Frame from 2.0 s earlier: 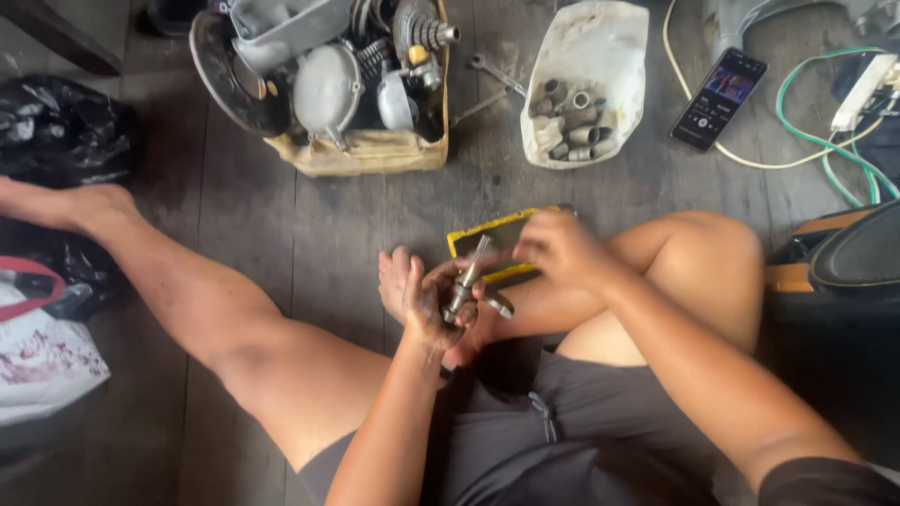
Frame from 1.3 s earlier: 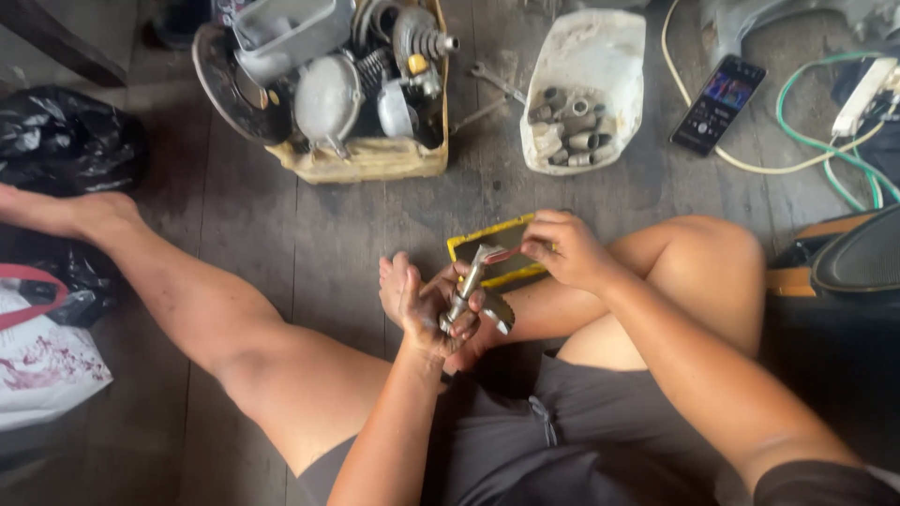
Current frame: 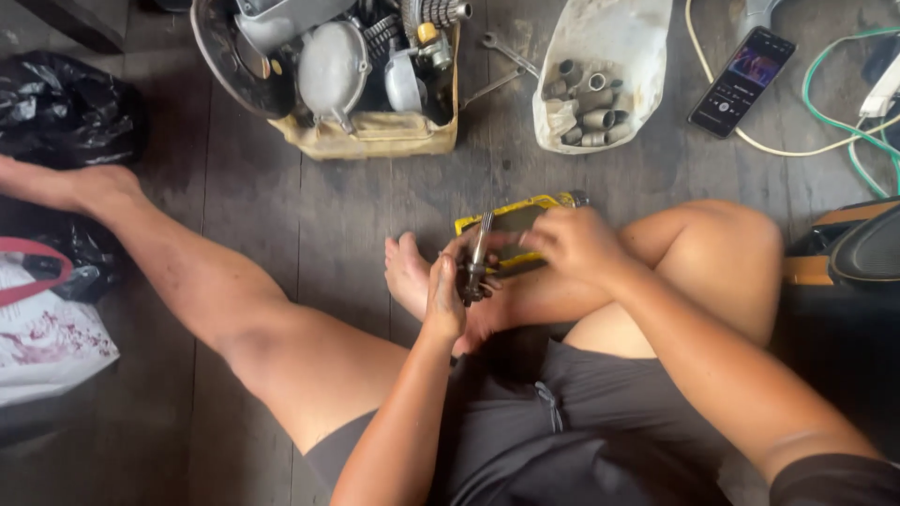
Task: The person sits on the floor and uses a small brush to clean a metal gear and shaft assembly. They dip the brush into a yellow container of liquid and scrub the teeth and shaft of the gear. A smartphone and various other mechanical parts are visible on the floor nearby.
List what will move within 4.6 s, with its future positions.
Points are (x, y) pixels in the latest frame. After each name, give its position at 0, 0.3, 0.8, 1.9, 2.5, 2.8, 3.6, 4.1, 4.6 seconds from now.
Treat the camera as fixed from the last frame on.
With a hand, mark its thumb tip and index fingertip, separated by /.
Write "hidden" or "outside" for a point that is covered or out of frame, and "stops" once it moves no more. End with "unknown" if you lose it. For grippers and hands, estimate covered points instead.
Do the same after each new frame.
red toothbrush: (516, 238) (505, 260) (506, 265) (519, 228) (511, 248) (525, 227) (513, 223) (526, 220) (522, 228)
left hand: (444, 256)/(479, 228) (444, 261)/(487, 230) (450, 260)/(484, 235) (452, 258)/(482, 238) (463, 260)/(481, 228) (465, 263)/(482, 230) (466, 272)/(423, 218) (491, 283)/(436, 223) (494, 277)/(434, 211)
right hand: (525, 239)/(542, 245) (516, 257)/(542, 258) (517, 263)/(541, 264) (529, 233)/(552, 238) (522, 249)/(549, 251) (535, 230)/(560, 236) (527, 234)/(553, 240) (536, 231)/(564, 241) (532, 235)/(560, 246)

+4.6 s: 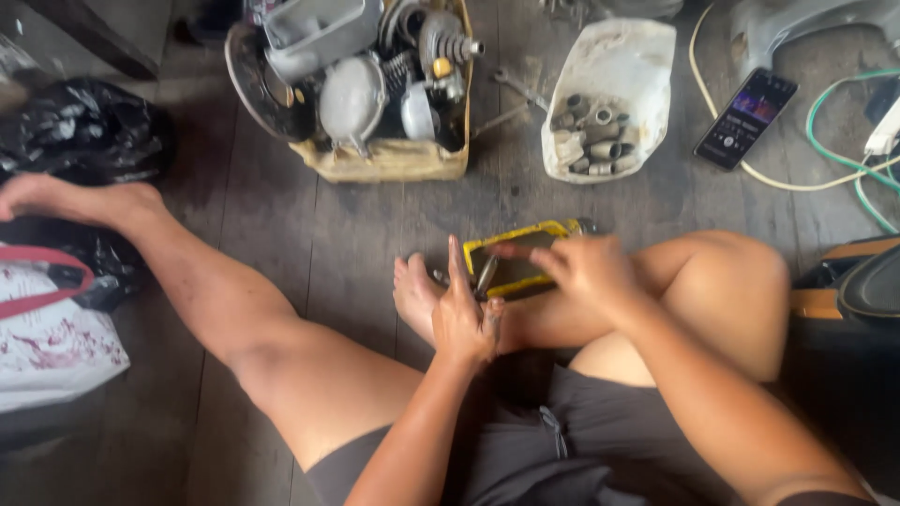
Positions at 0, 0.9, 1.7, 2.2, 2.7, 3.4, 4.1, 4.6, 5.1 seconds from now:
red toothbrush: (527, 253) (524, 249) (522, 270) (526, 262) (525, 257) (523, 269) (517, 285) (525, 256) (526, 250)
left hand: (499, 301)/(441, 235) (464, 288)/(438, 242) (460, 287)/(443, 245) (458, 285)/(470, 252) (450, 276)/(446, 287) (438, 273)/(480, 262) (445, 277)/(489, 262) stops
right hand: (536, 260)/(564, 271) (534, 251)/(560, 265) (531, 273)/(556, 275) (531, 264)/(560, 276) (537, 259)/(561, 275) (535, 266)/(553, 275) (526, 283)/(548, 288) (537, 260)/(556, 270) (534, 255)/(557, 266)

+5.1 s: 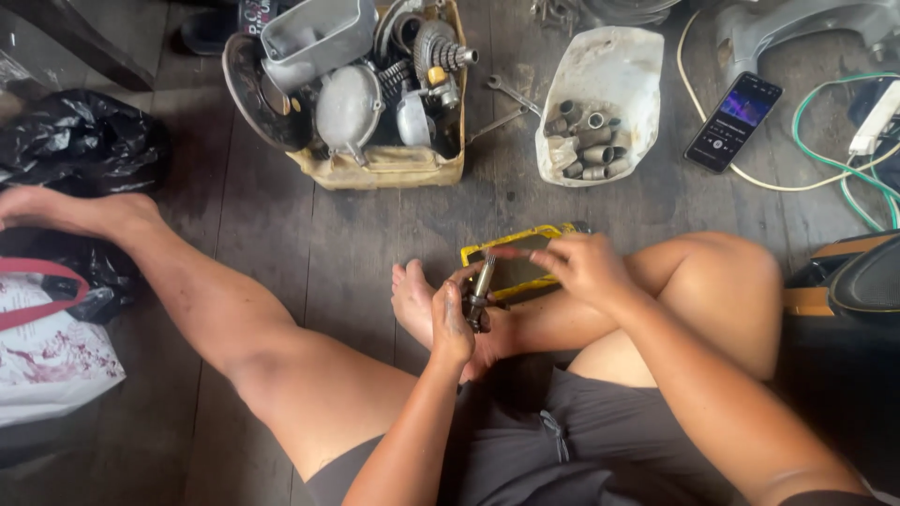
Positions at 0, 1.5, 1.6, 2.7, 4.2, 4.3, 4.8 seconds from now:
metal gear and shaft assembly: (480, 291) (454, 279) (455, 280) (468, 283) (487, 284) stops
left hand: (445, 280)/(482, 266) (399, 269)/(439, 245) (399, 269)/(440, 246) (432, 271)/(466, 259) (470, 283)/(492, 270) (471, 285)/(492, 271) (457, 277)/(487, 268)
right hand: (531, 259)/(554, 269) (537, 255)/(540, 251) (535, 260)/(537, 254) (563, 264)/(558, 261) (551, 269)/(542, 266) (562, 259)/(551, 255) (548, 267)/(538, 264)

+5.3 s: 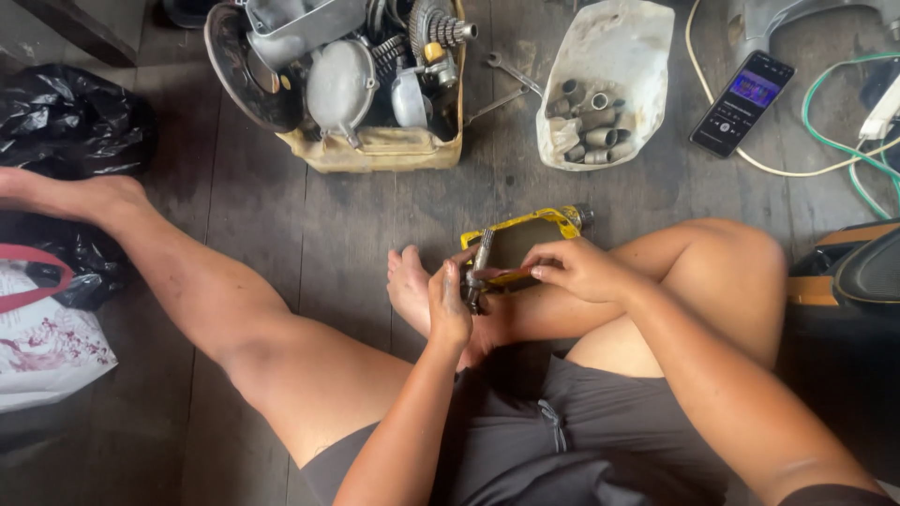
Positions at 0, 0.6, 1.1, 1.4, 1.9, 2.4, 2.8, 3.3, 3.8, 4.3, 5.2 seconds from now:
red toothbrush: (515, 275) (516, 242) (523, 239) (528, 233) (523, 237) (526, 233) (515, 265) (513, 269) (520, 247) (526, 238) (528, 224)
right hand: (534, 275)/(526, 271) (541, 249)/(531, 245) (548, 246)/(538, 241) (554, 240)/(544, 235) (544, 246)/(536, 243) (547, 246)/(539, 242) (538, 265)/(529, 262) (534, 270)/(526, 268) (543, 254)/(532, 253) (552, 249)/(542, 247) (553, 243)/(546, 238)

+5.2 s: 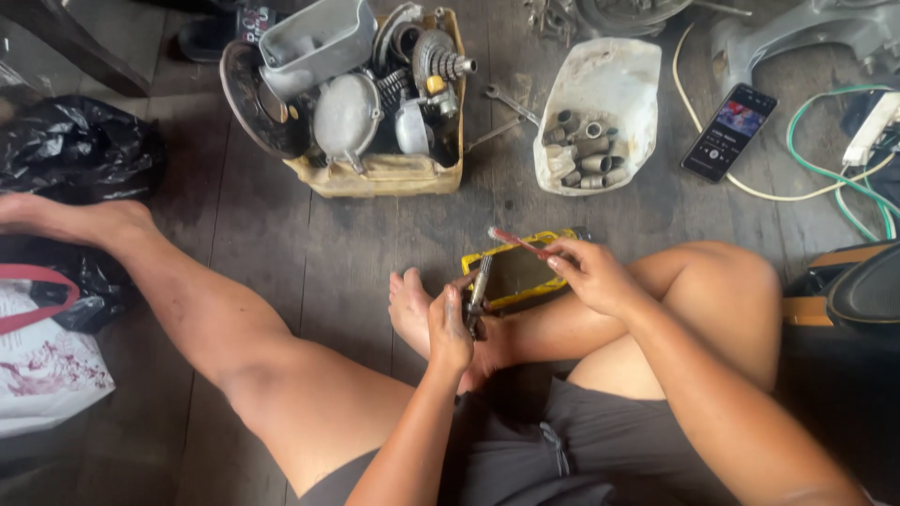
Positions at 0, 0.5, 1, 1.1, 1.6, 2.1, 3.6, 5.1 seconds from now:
red toothbrush: (527, 246) (520, 262) (515, 278) (522, 263) (522, 268) (519, 275) (524, 286) (535, 270)
left hand: (447, 284)/(480, 275) (451, 286)/(480, 277) (477, 298)/(484, 280) stops
right hand: (552, 264)/(544, 260) (544, 274)/(538, 267) (543, 283)/(535, 281) (549, 273)/(542, 271) (550, 277)/(543, 274) (549, 283)/(542, 280) (553, 291)/(545, 290) (563, 282)/(558, 278)

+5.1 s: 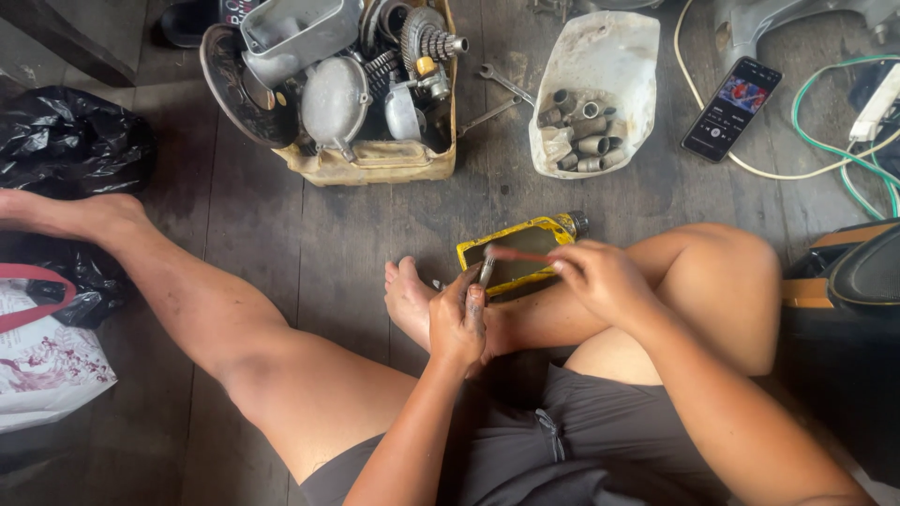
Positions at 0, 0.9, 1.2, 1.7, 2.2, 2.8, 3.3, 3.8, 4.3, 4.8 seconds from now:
metal gear and shaft assembly: (484, 277) (476, 285) (476, 286) (478, 285) (477, 283) (479, 291) (479, 288) (478, 284) (505, 287) (506, 280)
red toothbrush: (529, 256) (518, 275) (520, 260) (522, 257) (522, 255) (525, 266) (519, 271) (520, 275) (529, 232) (573, 239)
left hand: (475, 285)/(485, 267) (432, 266)/(477, 266) (421, 264)/(477, 266) (422, 264)/(480, 267) (418, 267)/(476, 268) (417, 270)/(484, 272) (426, 271)/(486, 268) (427, 271)/(481, 264) (509, 301)/(504, 257) (507, 293)/(431, 244)
right hand: (557, 267)/(552, 263) (543, 274)/(534, 272) (550, 261)/(540, 262) (553, 260)/(545, 258) (555, 261)/(547, 255) (552, 266)/(545, 262) (542, 272)/(533, 270) (544, 274)/(536, 274) (526, 268)/(525, 266) (536, 261)/(538, 258)

